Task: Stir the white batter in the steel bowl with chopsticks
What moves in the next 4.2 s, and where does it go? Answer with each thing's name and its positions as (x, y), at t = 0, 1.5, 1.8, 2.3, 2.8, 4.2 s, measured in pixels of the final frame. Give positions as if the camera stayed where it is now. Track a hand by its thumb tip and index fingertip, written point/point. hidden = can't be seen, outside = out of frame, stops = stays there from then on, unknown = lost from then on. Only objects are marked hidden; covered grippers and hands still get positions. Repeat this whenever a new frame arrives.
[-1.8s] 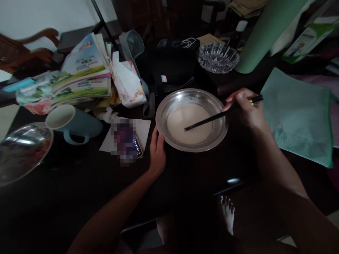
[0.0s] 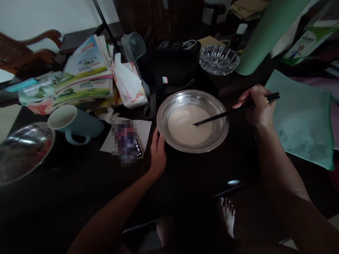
pair of black chopsticks: (237, 110) (225, 115) (237, 112) (232, 114) (223, 116) (225, 109)
right hand: (247, 88)/(238, 101) (238, 94)/(230, 105) (248, 88)/(238, 100) (243, 91)/(235, 103) (235, 96)/(228, 105) (237, 94)/(230, 103)

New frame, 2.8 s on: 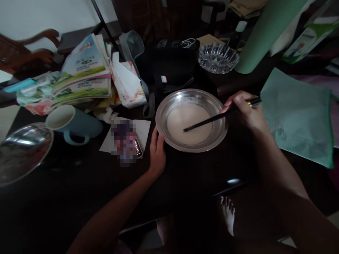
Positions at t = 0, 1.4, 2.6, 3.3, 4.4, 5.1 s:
pair of black chopsticks: (222, 115) (225, 108) (224, 113) (240, 109) (224, 114) (239, 110)
right hand: (235, 95)/(228, 104) (236, 93)/(230, 102) (236, 93)/(229, 103) (253, 85)/(241, 98) (238, 93)/(230, 104) (252, 85)/(239, 99)

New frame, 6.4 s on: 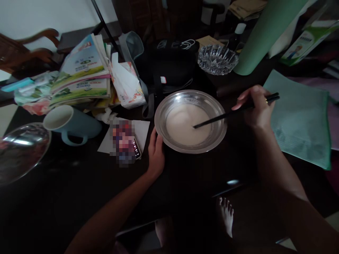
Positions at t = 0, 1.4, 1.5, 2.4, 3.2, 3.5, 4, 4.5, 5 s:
pair of black chopsticks: (236, 111) (228, 116) (220, 114) (225, 109) (225, 110) (221, 115) (223, 110) (234, 108) (240, 112)
right hand: (248, 88)/(237, 100) (241, 92)/(232, 104) (234, 96)/(226, 105) (238, 93)/(230, 103) (238, 93)/(230, 102) (235, 95)/(227, 105) (236, 94)/(228, 102) (244, 89)/(235, 101) (251, 87)/(239, 100)

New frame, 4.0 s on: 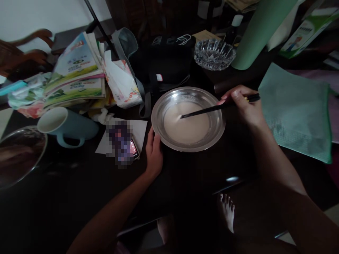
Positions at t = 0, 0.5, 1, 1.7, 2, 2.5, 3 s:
pair of black chopsticks: (220, 107) (232, 105) (239, 108) (229, 105) (221, 114) (220, 107) (233, 107)
left hand: (157, 134)/(157, 122) (158, 134)/(157, 122) (158, 134)/(157, 123) (157, 134)/(157, 123) (157, 134)/(158, 123) (157, 134)/(157, 123) (162, 139)/(150, 123)
right hand: (234, 89)/(225, 99) (242, 85)/(233, 97) (249, 82)/(237, 96) (240, 87)/(231, 98) (233, 94)/(225, 103) (233, 92)/(225, 102) (241, 86)/(232, 98)

